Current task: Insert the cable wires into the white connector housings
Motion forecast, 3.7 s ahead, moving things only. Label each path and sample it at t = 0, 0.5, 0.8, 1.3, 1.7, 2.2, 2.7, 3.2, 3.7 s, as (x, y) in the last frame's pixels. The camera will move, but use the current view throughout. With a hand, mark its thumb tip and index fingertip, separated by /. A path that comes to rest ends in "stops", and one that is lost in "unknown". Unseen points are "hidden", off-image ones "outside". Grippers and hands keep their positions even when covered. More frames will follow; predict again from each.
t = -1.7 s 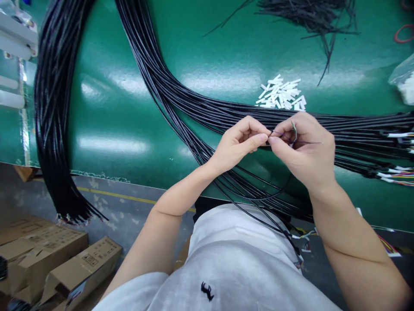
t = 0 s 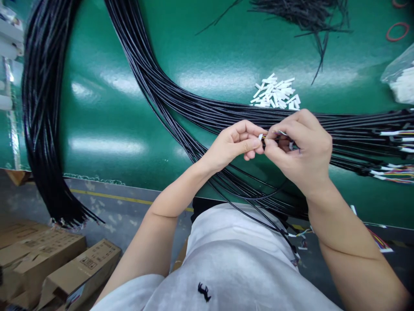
white connector housing: (260, 137) (262, 131) (265, 130) (264, 123) (260, 131) (261, 133) (260, 138) (250, 131) hidden
left hand: (268, 139)/(264, 136) (269, 138)/(259, 137) (265, 136)/(255, 126) (261, 141)/(260, 130) (262, 132)/(266, 126) (264, 133)/(266, 129) (269, 142)/(264, 136) (254, 128)/(255, 125) (266, 132)/(262, 135)
right hand: (268, 138)/(268, 143) (272, 133)/(271, 137) (270, 136)/(267, 137) (266, 137)/(262, 138) (266, 141)/(264, 141) (270, 135)/(266, 136) (267, 137)/(265, 142) (266, 132)/(268, 130) (267, 135)/(269, 139)

